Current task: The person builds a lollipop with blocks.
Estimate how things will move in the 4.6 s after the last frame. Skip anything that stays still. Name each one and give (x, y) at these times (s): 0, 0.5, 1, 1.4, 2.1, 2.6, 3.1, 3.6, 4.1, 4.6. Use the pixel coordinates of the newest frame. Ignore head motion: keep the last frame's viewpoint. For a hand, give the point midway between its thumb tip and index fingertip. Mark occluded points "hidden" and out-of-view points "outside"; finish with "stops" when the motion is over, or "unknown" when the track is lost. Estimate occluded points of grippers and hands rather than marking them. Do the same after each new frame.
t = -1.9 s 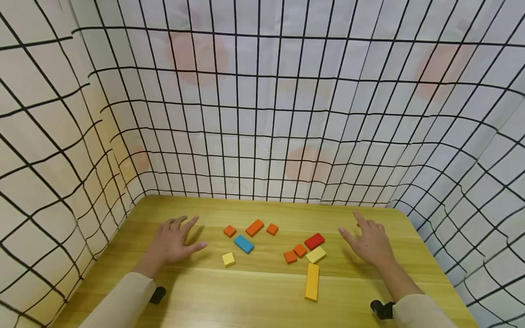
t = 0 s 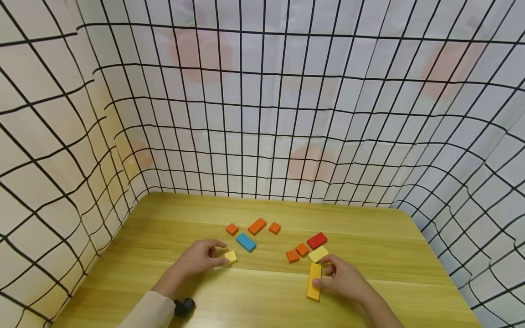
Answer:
long yellow block: (314, 282) (314, 281) (313, 282) (302, 283) (271, 286) (266, 290) stops
small yellow square block: (231, 257) (231, 257) (231, 257) (231, 257) (232, 258) (233, 258) (234, 259) (245, 262) (261, 263) (265, 263)
left hand: (233, 253) (233, 258) (233, 259) (233, 259) (233, 260) (234, 260) (236, 260) (246, 262) (262, 263) (266, 262)
right hand: (319, 271) (317, 280) (317, 284) (305, 282) (276, 284) (269, 288) stops

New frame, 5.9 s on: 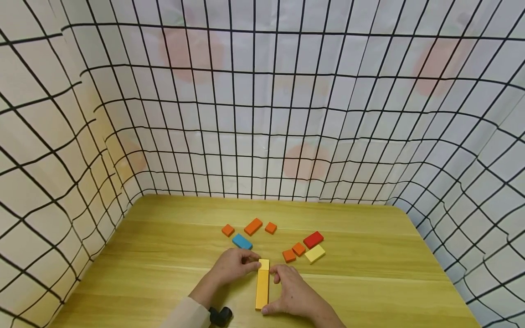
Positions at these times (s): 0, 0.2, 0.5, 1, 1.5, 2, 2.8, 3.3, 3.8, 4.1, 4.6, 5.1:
pale yellow rectangular block: (315, 253) (315, 253) (315, 253) (315, 253) (315, 253) (315, 253) (313, 254) (310, 258) (309, 259) (309, 259) (297, 256) (283, 257)
left hand: (265, 260) (267, 263) (269, 271) stops
right hand: (268, 290) (268, 290) (268, 290) (268, 289) (271, 279) (300, 258) (321, 253) (318, 259) (319, 262) (319, 260) (307, 257) (293, 258)

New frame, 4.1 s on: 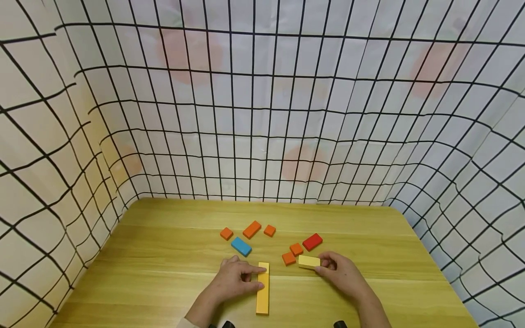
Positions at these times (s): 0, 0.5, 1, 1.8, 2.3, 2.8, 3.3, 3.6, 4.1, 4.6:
pale yellow rectangular block: (309, 261) (297, 259) (283, 260) (266, 256) stops
right hand: (318, 261) (307, 259) (293, 261) (276, 255) (274, 256) (274, 259) (274, 259) (274, 259) (280, 255) (290, 257)

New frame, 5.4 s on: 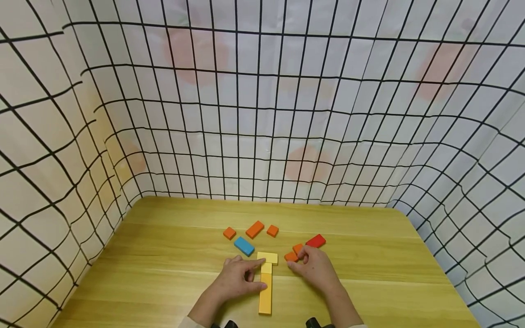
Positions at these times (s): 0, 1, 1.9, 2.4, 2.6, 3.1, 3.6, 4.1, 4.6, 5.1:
small orange square block: (290, 258) (289, 259) (274, 252) (265, 246) stops
right hand: (296, 262) (294, 261) (278, 252) (271, 245) (269, 245) (269, 245) (267, 245) (268, 245) (267, 244) (274, 240)

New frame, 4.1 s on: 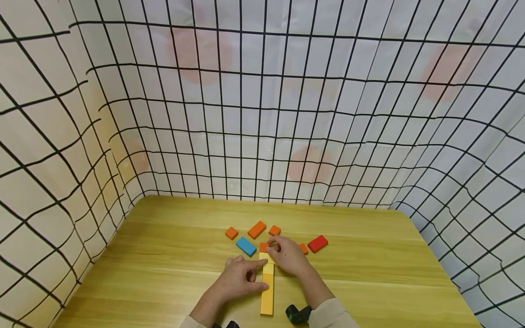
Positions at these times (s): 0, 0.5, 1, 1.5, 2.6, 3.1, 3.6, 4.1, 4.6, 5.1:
small orange square block: (304, 249) (304, 249) (304, 249) (304, 249) (298, 251) (298, 251) (297, 250) (291, 248) (284, 248) (278, 248)
right hand: (270, 245) (269, 245) (276, 240) (301, 239) (304, 252) (305, 253) (304, 252) (296, 249) (289, 247) (282, 247)

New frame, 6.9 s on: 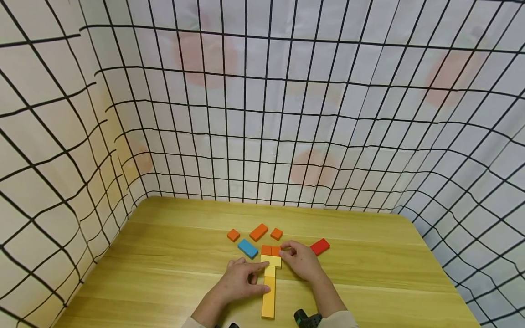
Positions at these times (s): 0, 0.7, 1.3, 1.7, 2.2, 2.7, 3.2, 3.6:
red rectangular block: (320, 247) (320, 247) (320, 247) (319, 246) (320, 246) (311, 246) (298, 246) (290, 248)
right hand: (283, 250) (291, 245) (315, 242) (322, 244) (323, 245) (315, 246) (300, 246) (293, 246)

